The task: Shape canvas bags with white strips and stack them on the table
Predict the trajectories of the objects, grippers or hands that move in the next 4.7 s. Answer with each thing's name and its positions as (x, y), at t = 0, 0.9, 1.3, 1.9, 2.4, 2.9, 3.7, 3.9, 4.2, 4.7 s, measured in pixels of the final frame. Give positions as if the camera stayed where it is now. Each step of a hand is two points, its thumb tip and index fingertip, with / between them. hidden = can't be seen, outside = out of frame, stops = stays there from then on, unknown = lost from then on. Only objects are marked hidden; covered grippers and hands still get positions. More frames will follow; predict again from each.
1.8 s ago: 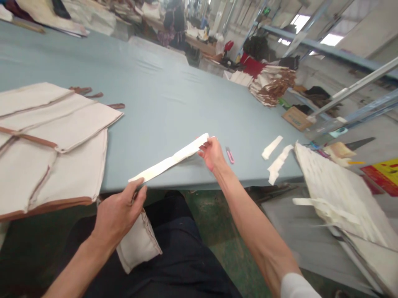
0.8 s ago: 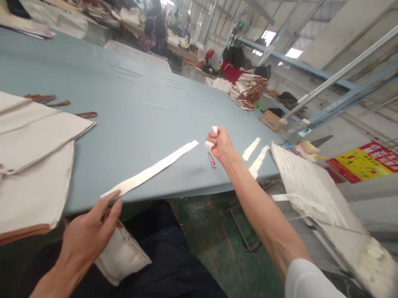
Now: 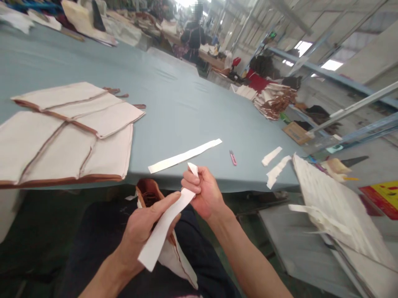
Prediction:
cream canvas bag with brown lining: (171, 244) (168, 264) (150, 251) (132, 252) (139, 238) (139, 249) (141, 244) (140, 243) (146, 242) (142, 233)
white strip: (168, 219) (154, 257) (170, 217) (154, 240) (148, 224) (146, 226) (147, 222) (146, 220) (146, 220) (150, 223)
left hand: (175, 216)/(179, 199) (181, 227)/(175, 243) (113, 215)/(128, 247) (133, 238)/(129, 242) (142, 222)/(139, 241) (142, 217)/(145, 231) (142, 216)/(152, 220) (141, 215)/(150, 219) (151, 228)/(151, 226) (147, 226)/(148, 236)
right hand: (189, 166)/(197, 176) (155, 251)/(146, 258) (171, 214)/(168, 224) (149, 234)/(157, 241) (152, 223)/(160, 232) (148, 221)/(157, 228) (148, 216)/(158, 224) (147, 216)/(157, 224) (149, 217)/(159, 224) (150, 219)/(160, 226)

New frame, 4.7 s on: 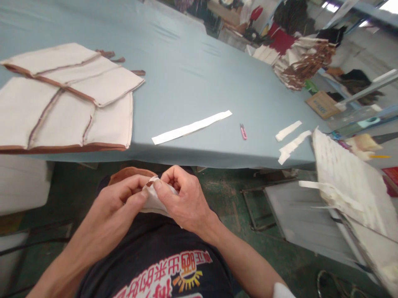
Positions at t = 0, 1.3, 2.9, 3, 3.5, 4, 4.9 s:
cream canvas bag with brown lining: (147, 195) (147, 199) (162, 232) (163, 232) (167, 224) (171, 225) (167, 228)
white strip: (154, 187) (155, 191) (174, 226) (174, 223) (170, 219) (176, 225) (170, 232)
left hand: (151, 189)/(153, 198) (148, 192)/(154, 201) (150, 201)/(151, 206) (151, 201)/(153, 206) (154, 197)/(161, 204) unknown
right hand: (154, 183)/(164, 191) (149, 190)/(163, 193) (160, 207)/(173, 200) (164, 204)/(179, 200) (164, 197)/(176, 200) (152, 219)/(174, 208) (172, 212)/(172, 218)

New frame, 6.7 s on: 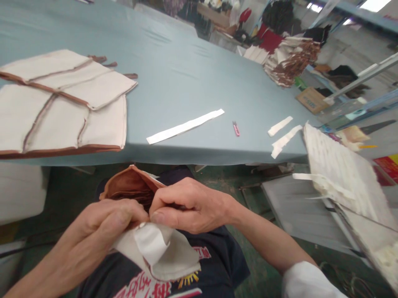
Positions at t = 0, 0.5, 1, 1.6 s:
white strip: (149, 242) (157, 240) (153, 243) (152, 234)
left hand: (135, 210)/(135, 239) (145, 219)/(133, 243) (146, 214)/(129, 241) (145, 202)/(117, 228)
right hand: (151, 221)/(161, 223) (156, 213)/(156, 220) (144, 221)/(170, 219) (154, 212)/(160, 217)

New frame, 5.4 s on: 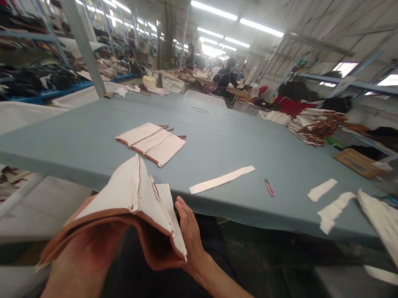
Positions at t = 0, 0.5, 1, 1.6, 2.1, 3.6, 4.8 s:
cream canvas bag with brown lining: hidden (186, 240) (203, 245) (195, 233) (180, 241) (190, 272) (193, 282)
right hand: (168, 229)/(175, 203) (251, 248)/(242, 246) (244, 254)/(234, 246) (221, 242)/(215, 241) (194, 255)/(206, 252) (195, 251)/(189, 241) (201, 250)/(205, 257)

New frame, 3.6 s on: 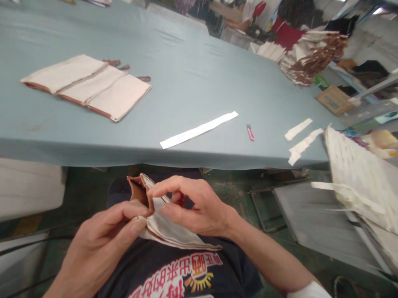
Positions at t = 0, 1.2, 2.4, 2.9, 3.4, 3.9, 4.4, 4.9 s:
cream canvas bag with brown lining: (163, 222) (165, 231) (159, 208) (159, 212) (166, 203) (157, 195) (158, 188) (164, 189)
left hand: (148, 215)/(144, 226) (158, 217)/(155, 236) (156, 203)/(158, 223) (154, 191)/(156, 213) (144, 185)/(146, 206) (138, 178)/(143, 193) (154, 158)/(153, 164) (168, 154)/(170, 148)
right hand: (157, 209)/(150, 200) (167, 206)/(171, 211) (157, 211)/(165, 209) (174, 209)/(169, 210) (175, 173)/(178, 169) (162, 149)/(166, 149) (172, 142)/(172, 147) (181, 129)/(180, 136)

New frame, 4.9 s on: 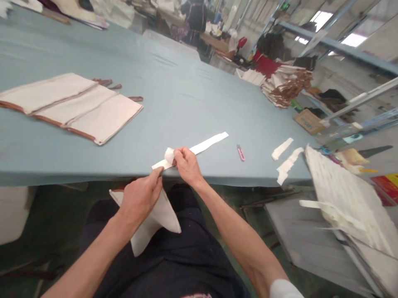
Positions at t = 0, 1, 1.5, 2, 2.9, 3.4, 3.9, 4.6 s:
cream canvas bag with brown lining: (152, 219) (151, 217) (160, 221) (177, 261) (170, 285) (156, 274) (145, 265) (131, 265)
white strip: (193, 151) (210, 156) (223, 160) (183, 216) (172, 236) (169, 243) (164, 230) (152, 246)
left hand: (158, 178)/(161, 170) (154, 180)/(156, 172) (161, 178)/(161, 168) (180, 224)/(182, 192) (167, 228)/(185, 216) unknown

